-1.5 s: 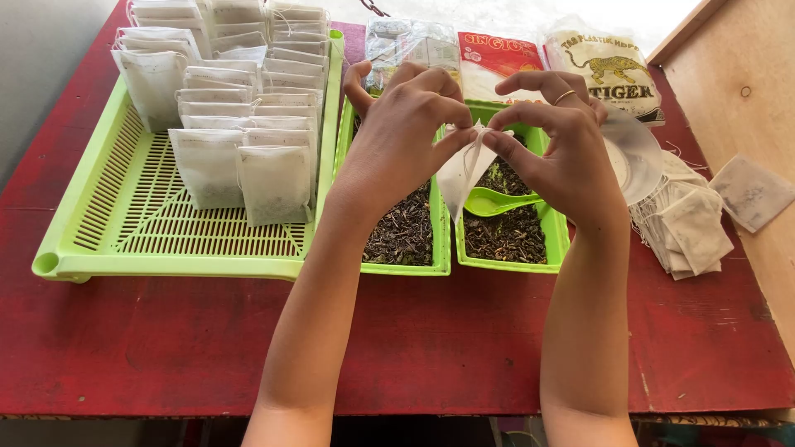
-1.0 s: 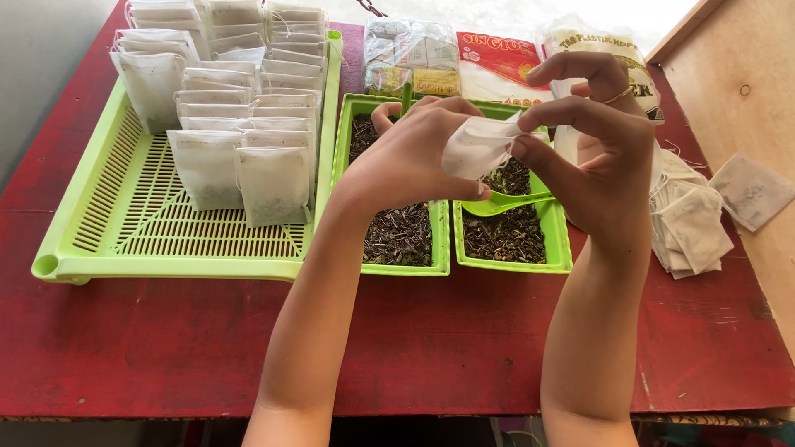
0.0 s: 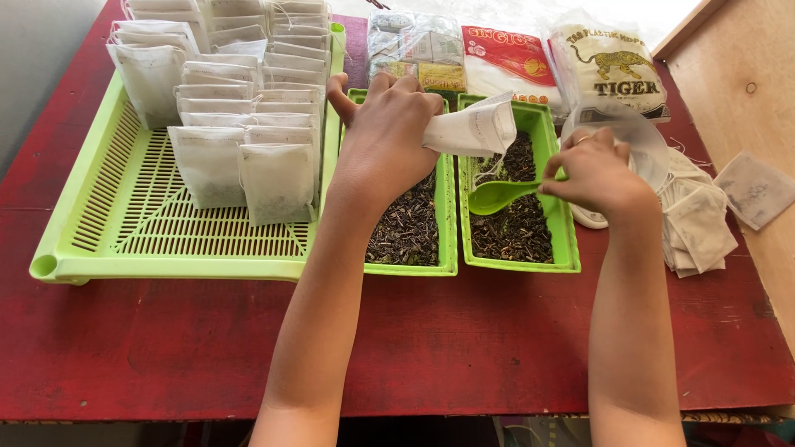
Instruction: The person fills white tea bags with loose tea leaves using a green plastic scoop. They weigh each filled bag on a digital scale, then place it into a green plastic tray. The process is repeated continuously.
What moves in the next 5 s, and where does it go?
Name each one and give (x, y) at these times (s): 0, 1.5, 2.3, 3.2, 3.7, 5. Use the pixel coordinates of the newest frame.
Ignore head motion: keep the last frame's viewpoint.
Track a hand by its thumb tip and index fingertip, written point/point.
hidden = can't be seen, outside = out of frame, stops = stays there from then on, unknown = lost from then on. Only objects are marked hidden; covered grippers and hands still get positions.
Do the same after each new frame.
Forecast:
white drawstring tea bag: (472, 128) (466, 143) (457, 160) (471, 104) (451, 89) (485, 112)
green plastic scoop: (503, 195) (528, 183) (559, 151) (563, 72) (510, 170) (509, 198)
left hand: (417, 148)/(436, 133) (408, 155)/(428, 148) (395, 171)/(420, 165) (459, 145)/(443, 143) (433, 132)/(425, 126) (478, 171)/(449, 122)
right hand: (535, 192)/(543, 188) (558, 145)/(556, 140) (637, 95)/(615, 109) (649, 100)/(630, 81) (532, 139)/(549, 142) (520, 101)/(525, 103)

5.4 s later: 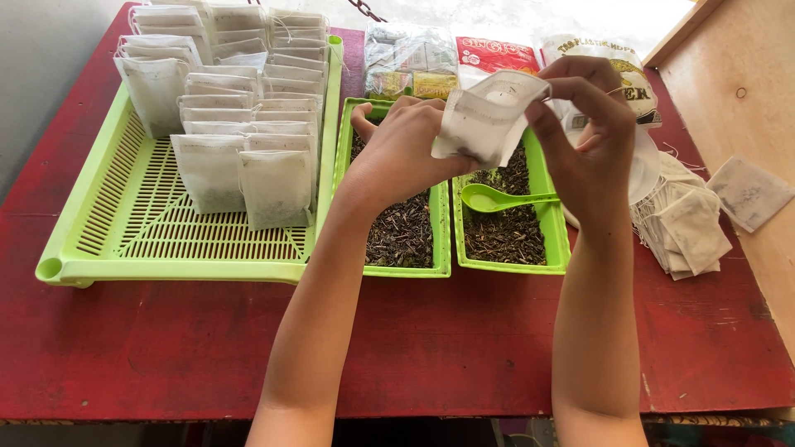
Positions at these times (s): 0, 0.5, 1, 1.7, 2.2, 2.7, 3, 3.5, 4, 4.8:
white drawstring tea bag: (487, 118) (488, 99) (502, 94) (514, 70) (515, 93) (507, 91) (499, 93) (494, 120) (488, 102) (503, 115)
left hand: (483, 168)/(458, 161) (476, 150)/(463, 133) (470, 142)/(470, 146) (480, 144)/(464, 132) (486, 156)/(480, 125) (471, 142)/(474, 142) (468, 141)/(472, 134) (475, 133)/(473, 122) (487, 114)/(480, 127) (506, 154)/(478, 156)
right hand: (528, 99)/(530, 96) (483, 146)/(489, 131) (496, 141)/(500, 126) (496, 138)/(501, 122) (482, 152)/(496, 127) (482, 153)/(495, 138) (481, 160)/(493, 146) (488, 145)/(497, 126) (506, 129)/(504, 115) (514, 119)/(513, 101)

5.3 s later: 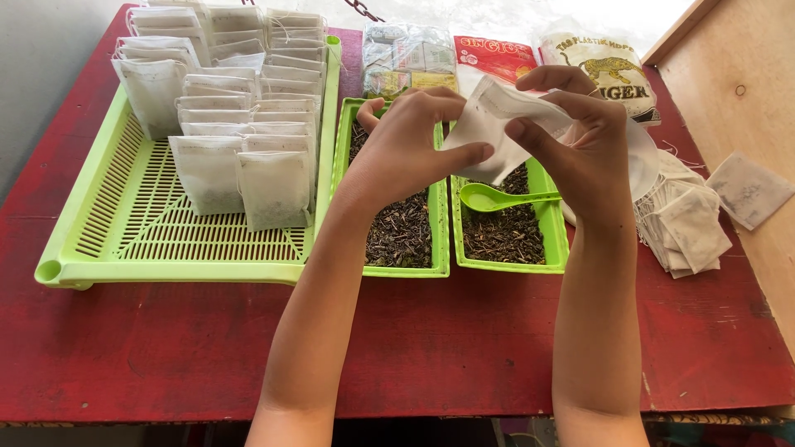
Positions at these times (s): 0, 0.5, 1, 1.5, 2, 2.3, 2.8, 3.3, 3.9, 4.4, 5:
white drawstring tea bag: (499, 127) (478, 166) (481, 165) (485, 121) (501, 94) (505, 89) (491, 86) (480, 125) (476, 129) (569, 118) (632, 135)
left hand: (493, 148)/(471, 145) (490, 129)/(480, 135) (485, 132)/(476, 134) (479, 144)/(474, 142) (492, 124)/(479, 110) (481, 147)/(473, 130) (478, 148)/(477, 119) (472, 137)/(456, 135) (461, 117)/(454, 119) (556, 102)/(544, 103) (606, 107)/(608, 117)
right hand: (505, 121)/(510, 111) (492, 137)/(490, 130) (488, 138)/(501, 131) (520, 131)/(521, 80) (495, 125)/(496, 110) (502, 127)/(525, 125) (483, 116)/(493, 118) (505, 119)/(509, 116) (505, 116)/(517, 116) (612, 98)/(623, 94) (677, 130)/(689, 123)

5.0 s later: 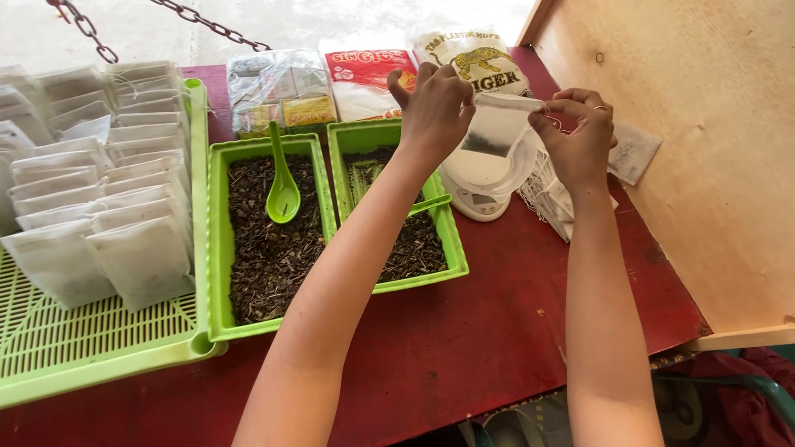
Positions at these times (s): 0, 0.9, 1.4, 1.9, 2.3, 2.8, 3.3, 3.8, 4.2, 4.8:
white drawstring tea bag: (496, 127) (487, 121) (487, 121) (487, 124) (489, 124) (494, 115) (398, 92) (92, 135) outside outside
left hand: (465, 105)/(468, 114) (458, 117)/(456, 113) (461, 113)/(459, 112) (449, 111)/(460, 107) (472, 105)/(474, 100) (472, 93)/(471, 93) (366, 62)/(365, 68) (53, 108)/(40, 104) outside outside
right hand: (531, 116)/(540, 107) (536, 131)/(539, 117) (531, 129)/(529, 121) (516, 116)/(518, 110) (516, 113)/(518, 109) (525, 105)/(529, 101) (439, 66)/(442, 58) (145, 96)/(136, 90) outside (8, 186)/(13, 181)

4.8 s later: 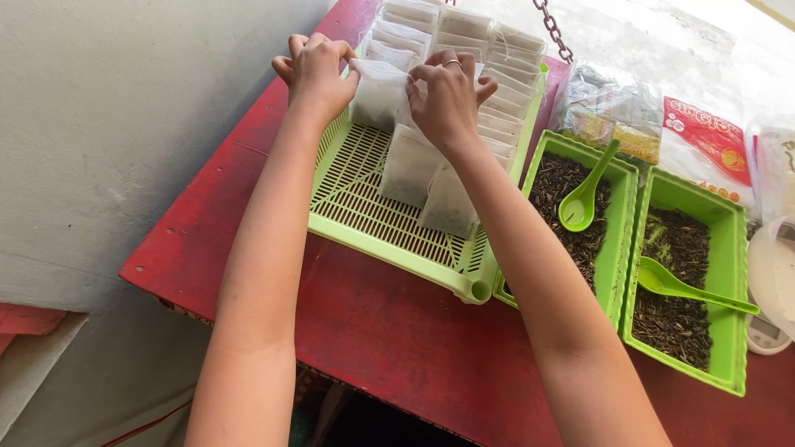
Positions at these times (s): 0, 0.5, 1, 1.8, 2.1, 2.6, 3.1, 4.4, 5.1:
white drawstring tea bag: (378, 94) (396, 98) (418, 101) stops
white tea bag with dark specks: outside outside outside outside outside outside outside (673, 216) (680, 224)
left hand: (354, 66)/(357, 68) (419, 64)/(425, 49) (718, 159)/(718, 162) outside outside outside outside (672, 175)/(662, 178) (686, 202)/(678, 203)
right hand: (410, 84)/(410, 82) (461, 88)/(457, 87) (753, 193)/(743, 188) outside outside outside outside (724, 216)/(734, 181) (686, 232)/(695, 196)

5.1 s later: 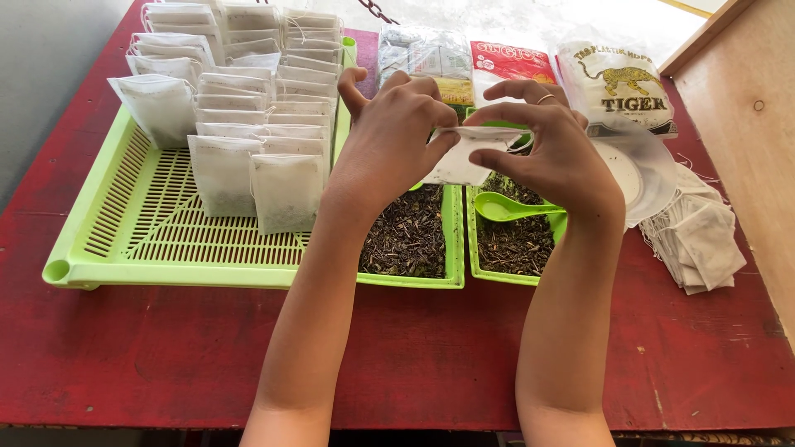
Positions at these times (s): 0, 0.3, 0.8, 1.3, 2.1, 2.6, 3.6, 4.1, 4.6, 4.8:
white tea bag with dark specks: (467, 155) (476, 158) (466, 164) (458, 160) (461, 146) (465, 163) (465, 151) (475, 135) (463, 135) (460, 133)
left hand: (458, 133)/(456, 136) (470, 133)/(450, 100) (452, 122)/(447, 128) (453, 121)/(454, 125) (471, 144)/(452, 117) (473, 141)/(458, 137) (503, 193)/(488, 131) (437, 169)/(450, 146) (415, 161)/(426, 139) (416, 161)/(426, 134)
right hand: (470, 161)/(467, 125) (462, 137)/(487, 142) (462, 131)/(464, 109) (480, 129)/(479, 127) (488, 123)/(494, 119) (480, 131)/(494, 129) (485, 142)/(490, 125) (521, 127)/(522, 96) (535, 212)/(541, 201) (533, 210)/(543, 208)

